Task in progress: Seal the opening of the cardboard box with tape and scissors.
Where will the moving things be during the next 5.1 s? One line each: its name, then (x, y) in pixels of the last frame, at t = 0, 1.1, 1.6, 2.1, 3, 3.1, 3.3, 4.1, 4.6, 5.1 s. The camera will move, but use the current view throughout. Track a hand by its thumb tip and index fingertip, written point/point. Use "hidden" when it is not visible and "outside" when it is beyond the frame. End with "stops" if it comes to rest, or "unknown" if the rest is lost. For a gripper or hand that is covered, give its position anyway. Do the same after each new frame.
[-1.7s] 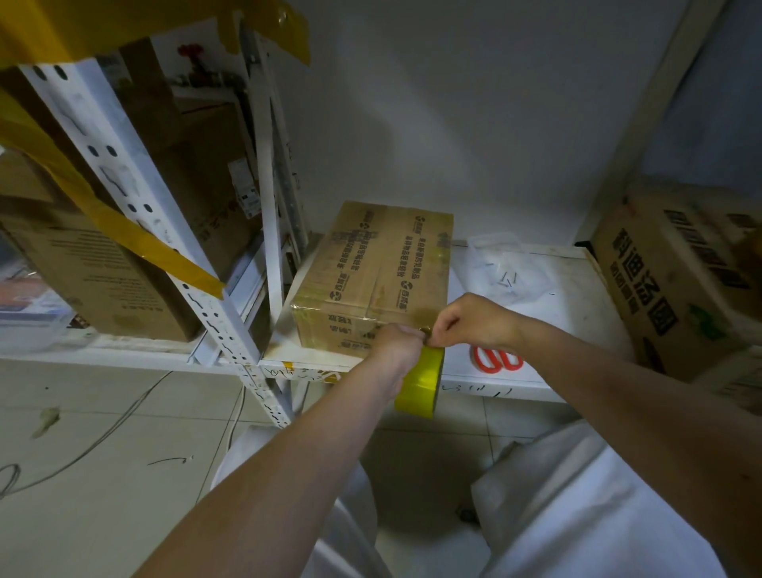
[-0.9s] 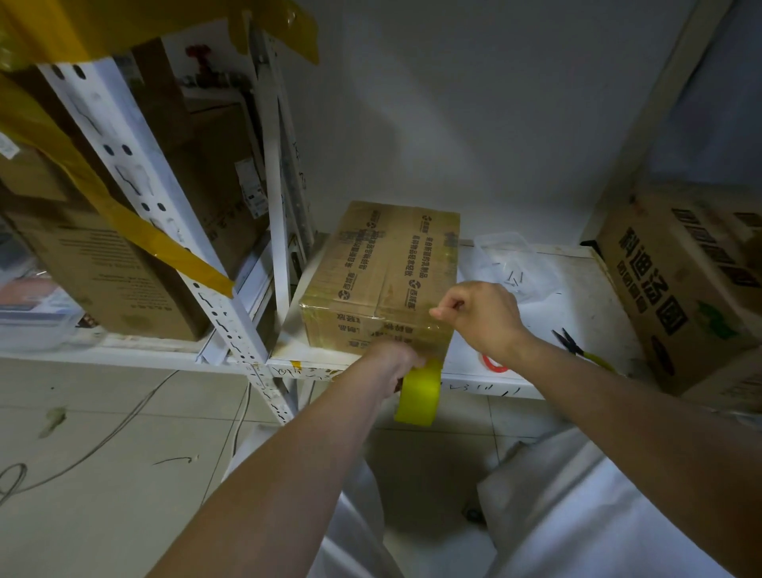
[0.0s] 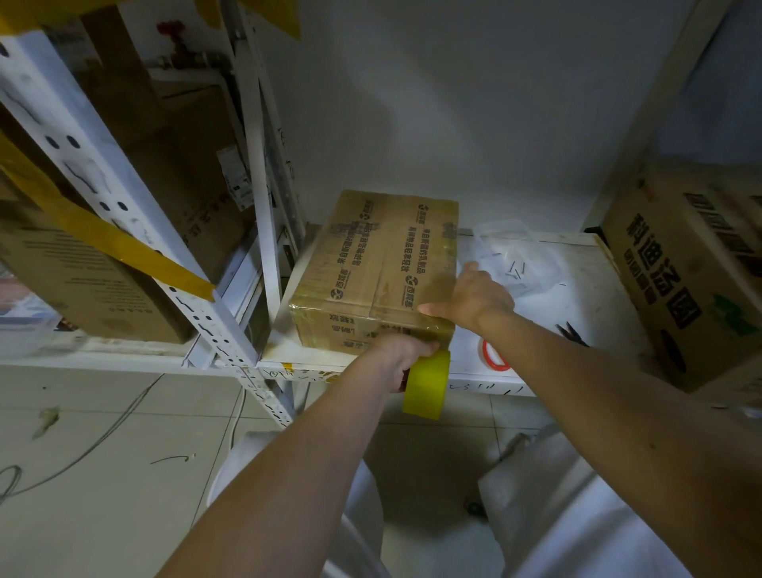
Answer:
roll of yellow packing tape: (426, 385) (428, 390) (421, 407) (418, 396) (417, 396) (418, 396) (418, 397) (415, 397) (402, 399) (392, 404)
red-handled scissors: (492, 350) (492, 350) (492, 350) (492, 350) (505, 339) (518, 342) (541, 351) (482, 355) (479, 368) (519, 338)
left hand: (443, 347)/(433, 350) (450, 362)/(437, 351) (432, 376)/(436, 371) (432, 358)/(434, 360) (436, 362)/(433, 362) (438, 362)/(433, 362) (439, 363)/(434, 364) (442, 365)/(434, 366) (432, 368)/(425, 366) (417, 372)/(411, 370)
right hand: (418, 306)/(462, 285) (424, 333)/(437, 316) (423, 335)/(437, 314) (437, 343)/(431, 315) (498, 344)/(524, 330) (503, 349)/(541, 346) (513, 363)/(549, 372) (466, 364)/(474, 379) (460, 383)/(482, 387) (505, 347)/(548, 350)

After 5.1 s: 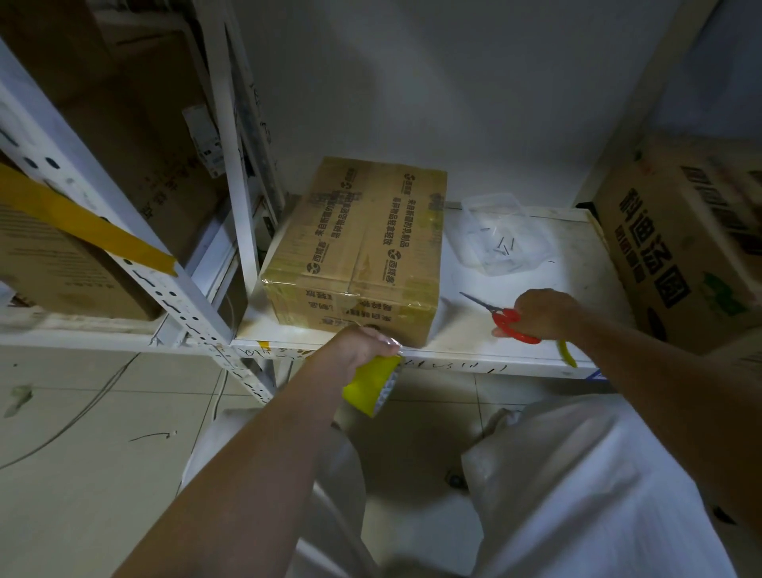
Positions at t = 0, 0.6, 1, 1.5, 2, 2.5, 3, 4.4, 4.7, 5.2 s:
roll of yellow packing tape: (373, 384) (376, 385) (379, 383) (377, 386) (328, 365) (276, 346) (297, 371) (329, 364) stops
red-handled scissors: (504, 317) (490, 328) (473, 342) (473, 342) (473, 342) (473, 342) (473, 342) hidden hidden hidden
left hand: (399, 351)/(393, 349) (394, 345)/(391, 344) (398, 343)/(392, 342) (397, 346)/(392, 346) (327, 321)/(329, 322) (297, 303)/(303, 306) (320, 322)/(327, 327) (339, 323)/(319, 338) (331, 313)/(315, 325) (329, 321)/(318, 328)
right hand: (490, 326)/(533, 329) (409, 310)/(417, 264) (411, 323)/(416, 265) (388, 307)/(420, 288) (399, 300)/(417, 280) (407, 311)/(409, 281) (444, 283)/(427, 268) (315, 282)/(323, 287) (305, 277)/(310, 278) (301, 287)/(310, 281)

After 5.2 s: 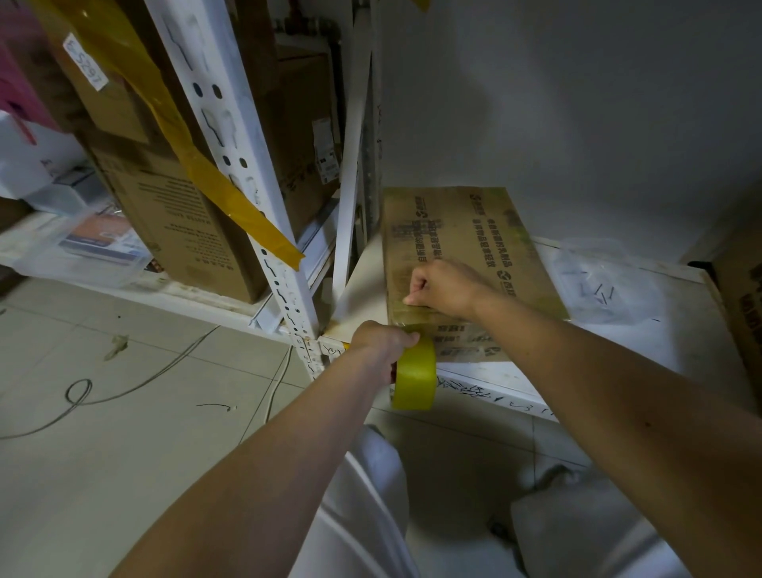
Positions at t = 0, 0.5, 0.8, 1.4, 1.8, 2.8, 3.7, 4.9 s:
roll of yellow packing tape: (414, 375) (416, 378) (417, 377) (417, 392) (415, 391) (414, 391) (412, 391) (378, 393)
red-handled scissors: hidden hidden hidden hidden hidden (565, 369) (558, 366) (439, 370)
left hand: (422, 338)/(407, 342) (432, 349)/(414, 351) (435, 356)/(422, 355) (417, 354)/(413, 357) (429, 354)/(425, 350) (430, 355)/(420, 353) (430, 359)/(421, 354) (404, 366)/(402, 359)
right hand: (401, 300)/(411, 296) (392, 300)/(428, 276) (402, 310)/(431, 287) (399, 337)/(430, 285) (400, 336)/(429, 291) (571, 374)/(584, 368) (542, 376)/(539, 380) (417, 383)/(449, 378)

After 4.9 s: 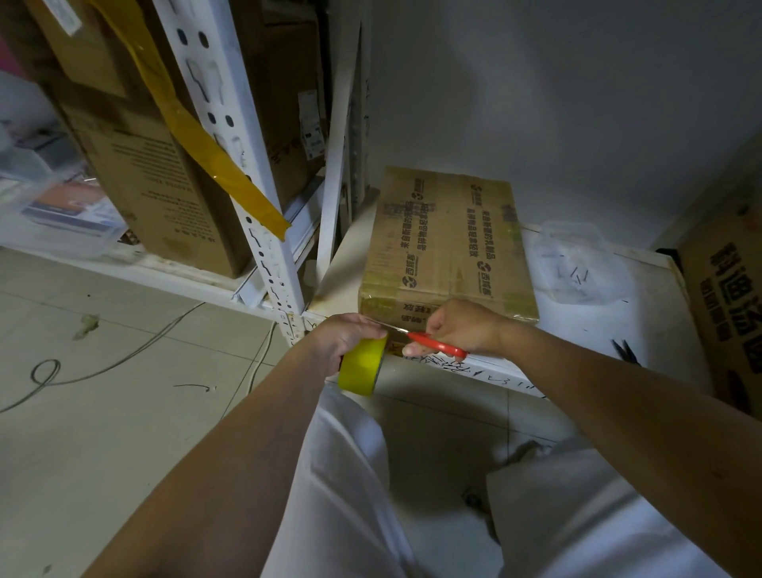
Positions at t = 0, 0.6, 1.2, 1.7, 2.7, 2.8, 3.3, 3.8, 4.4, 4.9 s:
small brown cardboard box: (446, 253) (446, 253) (446, 253) (446, 253) (453, 250) (463, 241) stops
roll of yellow packing tape: (362, 365) (370, 376) (405, 379) (384, 373) (352, 371) (346, 371) (348, 368) (343, 371) (342, 381) (345, 370)
red-handled scissors: (423, 340) (565, 393) (537, 343) stops
left hand: (388, 338)/(387, 332) (386, 339)/(392, 340) (410, 341)/(420, 344) (390, 333)/(398, 335) (361, 336)/(363, 336) (357, 334)/(359, 334) (345, 332)/(361, 333) (363, 359)/(344, 353) (352, 345)/(325, 343) (337, 372)/(331, 365)
right hand: (401, 353)/(432, 349) (532, 398)/(574, 408) (538, 339)/(551, 347) (391, 302)/(403, 261) (369, 293)/(403, 271) (384, 281)/(408, 252) (353, 330)/(357, 332) (352, 328)/(351, 323) (361, 323)/(365, 316) (381, 358)/(368, 342)

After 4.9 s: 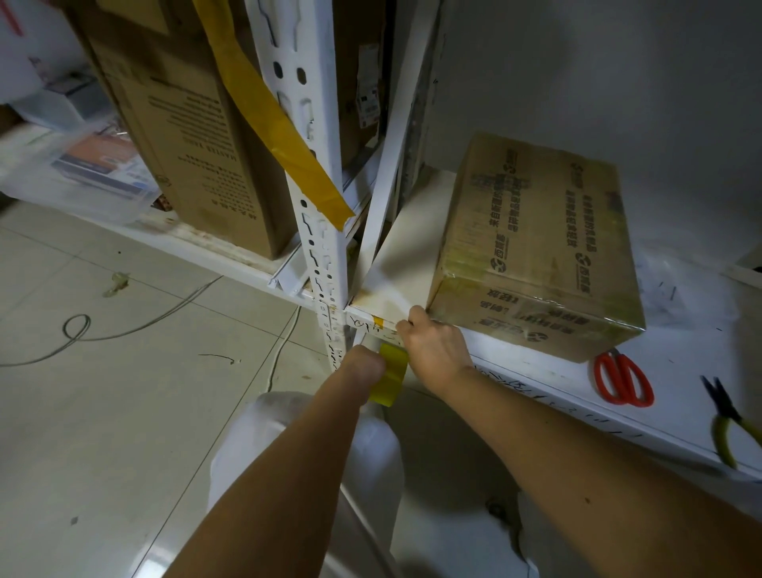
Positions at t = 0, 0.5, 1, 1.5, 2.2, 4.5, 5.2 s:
small brown cardboard box: (538, 243) (538, 243) (541, 247) (550, 218) (537, 236) (521, 250) (521, 250)
roll of yellow packing tape: (388, 375) (393, 375) (393, 375) (393, 375) (393, 375) (390, 371) (379, 391)
left hand: (380, 377)/(372, 366) (377, 314)/(369, 313) (498, 240)/(474, 229) (481, 245)/(456, 260) (553, 184)/(529, 223) (384, 345)/(371, 340) (393, 366)/(396, 359)
right hand: (431, 368)/(418, 349) (459, 352)/(447, 345) (638, 305)/(618, 325) (716, 199)/(681, 200) (659, 242)/(621, 256) (461, 352)/(449, 346) (439, 351)/(434, 351)

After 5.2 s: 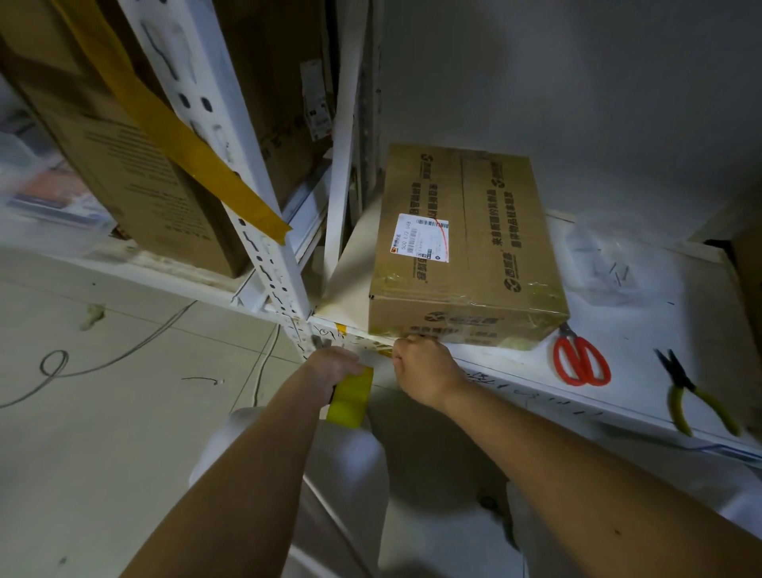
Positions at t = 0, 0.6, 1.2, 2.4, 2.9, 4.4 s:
roll of yellow packing tape: (350, 397) (369, 408) (460, 439) (570, 406) (569, 405) (548, 398)
left hand: (360, 371)/(363, 363) (383, 369)/(385, 364) (459, 373)/(463, 362) (579, 361)/(548, 361) (576, 362)/(544, 361) (551, 355)/(527, 340)
right hand: (400, 351)/(397, 352) (412, 350)/(411, 355) (473, 324)/(474, 322) (544, 280)/(547, 283) (539, 282)/(568, 248) (539, 327)/(537, 293)

